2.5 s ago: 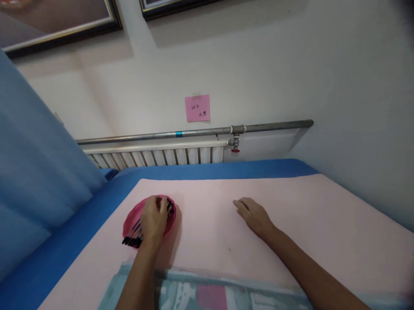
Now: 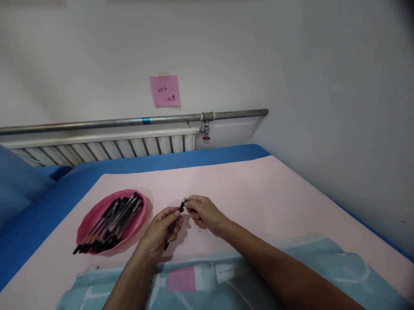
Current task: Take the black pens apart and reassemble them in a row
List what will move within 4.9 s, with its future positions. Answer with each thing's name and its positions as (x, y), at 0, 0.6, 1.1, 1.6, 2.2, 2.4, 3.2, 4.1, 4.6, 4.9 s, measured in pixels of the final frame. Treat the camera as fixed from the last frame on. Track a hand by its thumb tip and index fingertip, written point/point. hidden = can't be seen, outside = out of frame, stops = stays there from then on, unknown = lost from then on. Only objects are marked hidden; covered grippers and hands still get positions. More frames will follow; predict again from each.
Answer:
black pen with clear barrel: (173, 226) (180, 215) (179, 216) (180, 215) (181, 215) (180, 215) (181, 215) (179, 219) (167, 221) (173, 231)
thin ink refill: hidden hidden hidden hidden hidden hidden hidden (197, 196) (178, 230) (177, 223)
black and clear pen cap: (187, 201) hidden hidden (189, 200) hidden hidden hidden (214, 179) (188, 205) (187, 207)
left hand: (182, 212)/(180, 211) (185, 211)/(181, 218) (185, 210)/(181, 219) (186, 211)/(181, 219) (186, 211)/(181, 220) (186, 211)/(181, 220) (185, 211)/(181, 220) (184, 215)/(179, 222) (171, 216)/(170, 219) (174, 223)/(170, 223)
right hand: (187, 202)/(190, 204) (184, 202)/(187, 204) (184, 203)/(188, 203) (184, 203)/(186, 203) (185, 203)/(189, 203) (185, 202)/(188, 202) (185, 203)/(189, 203) (208, 182)/(208, 182) (184, 210)/(183, 209) (183, 211)/(181, 211)

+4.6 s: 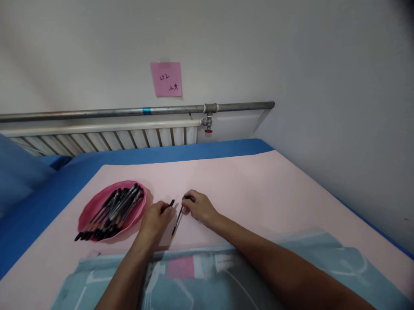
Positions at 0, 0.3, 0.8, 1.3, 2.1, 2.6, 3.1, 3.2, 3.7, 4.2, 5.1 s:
black pen with clear barrel: (167, 212) (174, 222) (160, 214) (161, 220) (157, 221) (153, 224) (152, 225) (151, 227) (148, 229) (146, 231) (144, 224)
thin ink refill: (178, 220) (177, 214) (162, 211) (163, 217) (162, 215) hidden hidden hidden hidden hidden (154, 230)
black and clear pen cap: (188, 197) (188, 199) (189, 198) (184, 210) (180, 219) (182, 221) (178, 230) (173, 232) (168, 220) (162, 218) (160, 216)
small silver pen tip: hidden hidden hidden hidden (168, 233) (168, 233) (168, 233) (165, 234) (157, 236) stops
left hand: (171, 207)/(171, 210) (175, 214)/(171, 214) (164, 209)/(161, 213) (163, 217)/(161, 217) (161, 219)/(161, 217) (158, 220)/(156, 219) (156, 221)/(158, 220) (156, 222)/(158, 221) (157, 222)/(157, 223) (152, 225)/(156, 225) (117, 207)/(115, 206)
right hand: (184, 202)/(183, 201) (183, 203)/(182, 202) (185, 202)/(183, 201) (181, 214)/(178, 215) (177, 224)/(171, 219) (184, 223)/(178, 219) (182, 234)/(181, 233) (177, 236)/(176, 234) (170, 225)/(167, 222) (163, 223)/(161, 222) (172, 213)/(167, 215)

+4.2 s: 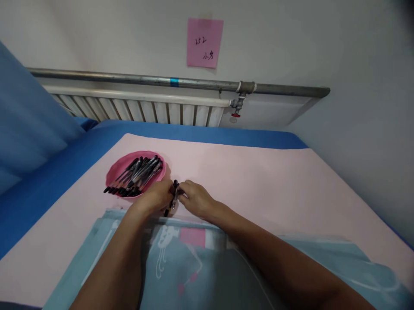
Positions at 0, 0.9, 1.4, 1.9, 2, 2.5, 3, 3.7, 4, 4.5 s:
black pen with clear barrel: (171, 197) (185, 179) stops
black pen with clear barrel: hidden hidden hidden (197, 180) (201, 182) (202, 186) (199, 183) (198, 181) (198, 182) (194, 194)
black and clear pen cap: hidden hidden hidden (206, 168) (209, 169) (211, 171) (215, 168) (217, 167) (217, 168) (231, 162)
left hand: (170, 194)/(173, 196) (140, 172)/(138, 171) (140, 170)/(139, 170) (197, 179)/(199, 178) (206, 182)/(206, 184) (208, 181)/(209, 185) (205, 180)/(204, 183) (204, 178)/(200, 184) (205, 179)/(201, 185) (205, 180)/(205, 187)
right hand: (180, 195)/(178, 194) (190, 188)/(185, 189) (189, 190)/(184, 191) (212, 158)/(202, 159) (212, 159)/(204, 162) (215, 159)/(209, 162) (204, 168)/(208, 172) (204, 167)/(207, 170) (204, 168)/(206, 171) (222, 157)/(221, 157)

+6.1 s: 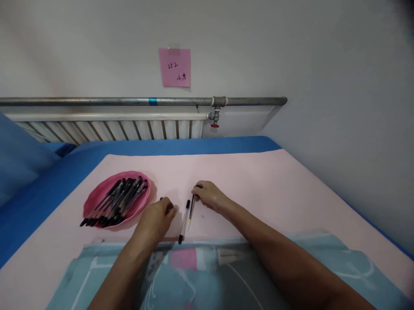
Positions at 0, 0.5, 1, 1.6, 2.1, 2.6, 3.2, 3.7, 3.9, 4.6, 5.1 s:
black pen with clear barrel: (184, 221) (183, 212) (175, 217) (176, 217) (172, 217) (166, 216) stops
thin ink refill: (191, 212) (189, 211) (184, 219) (176, 220) (170, 221) (166, 220) stops
black and clear pen cap: (199, 186) (197, 186) (190, 192) (185, 200) (180, 202) stops
left hand: (174, 208)/(173, 211) (182, 216)/(179, 222) (159, 202)/(155, 210) (158, 205)/(156, 209) (158, 206)/(156, 210) (158, 206)/(157, 211) (159, 207)/(157, 210) (159, 207)/(157, 211) (159, 207)/(158, 211) (164, 211)/(158, 208) (169, 213)/(162, 210)
right hand: (193, 191)/(194, 193) (192, 192)/(192, 194) (184, 197)/(188, 201) (180, 206)/(181, 211) (175, 207)/(175, 210) (174, 208)/(170, 211) stops

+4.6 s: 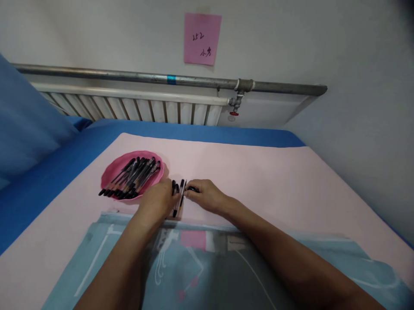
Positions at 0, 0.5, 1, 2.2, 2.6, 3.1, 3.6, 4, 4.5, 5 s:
black pen with clear barrel: hidden hidden hidden hidden hidden hidden (188, 192) (198, 187) (195, 183) (196, 183)
black and clear pen cap: (193, 189) (193, 189) (189, 204) (185, 196) stops
left hand: (177, 193)/(171, 189) (181, 196)/(174, 191) (180, 196)/(174, 191) (179, 192)/(175, 193) (163, 174)/(163, 176) (139, 175)/(138, 176) (193, 183)/(191, 189) (203, 183)/(203, 190) (200, 181)/(199, 186) (200, 180)/(200, 185)
right hand: (187, 192)/(183, 194) (188, 193)/(184, 195) (186, 210)/(182, 208) (190, 197)/(187, 195) (194, 190)/(190, 189) (197, 185)/(193, 186) (210, 160)/(204, 164) (213, 159)/(210, 168) (202, 169)/(206, 174) (203, 169)/(204, 171)

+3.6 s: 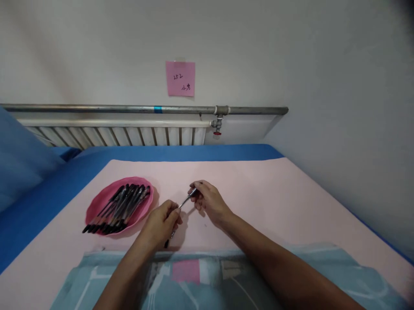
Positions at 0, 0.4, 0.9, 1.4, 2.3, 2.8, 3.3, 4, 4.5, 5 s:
black pen with clear barrel: (177, 217) (187, 210) (183, 207) (184, 207) (183, 207) (183, 205) (183, 208) (185, 227) (190, 228) (190, 228)
thin ink refill: hidden hidden hidden hidden hidden hidden hidden (204, 198) (192, 218) (191, 226)
black and clear pen cap: (193, 193) (198, 195) (198, 192) (198, 191) hidden hidden (201, 186) (218, 175) (199, 193) (198, 198)
left hand: (181, 207)/(180, 214) (191, 206)/(192, 213) (188, 204)/(188, 209) (187, 204)/(189, 209) (187, 203)/(189, 208) (187, 201)/(189, 208) (187, 203)/(190, 209) (191, 209)/(190, 217) (186, 218)/(188, 218) (186, 225)/(185, 229)
right hand: (195, 182)/(191, 186) (199, 181)/(197, 189) (188, 192)/(193, 197) (189, 192)/(191, 193) (188, 191)/(192, 192) (189, 191)/(190, 191) (195, 187)/(198, 186) (212, 178)/(215, 176) (194, 197)/(193, 195) (195, 202)/(194, 201)

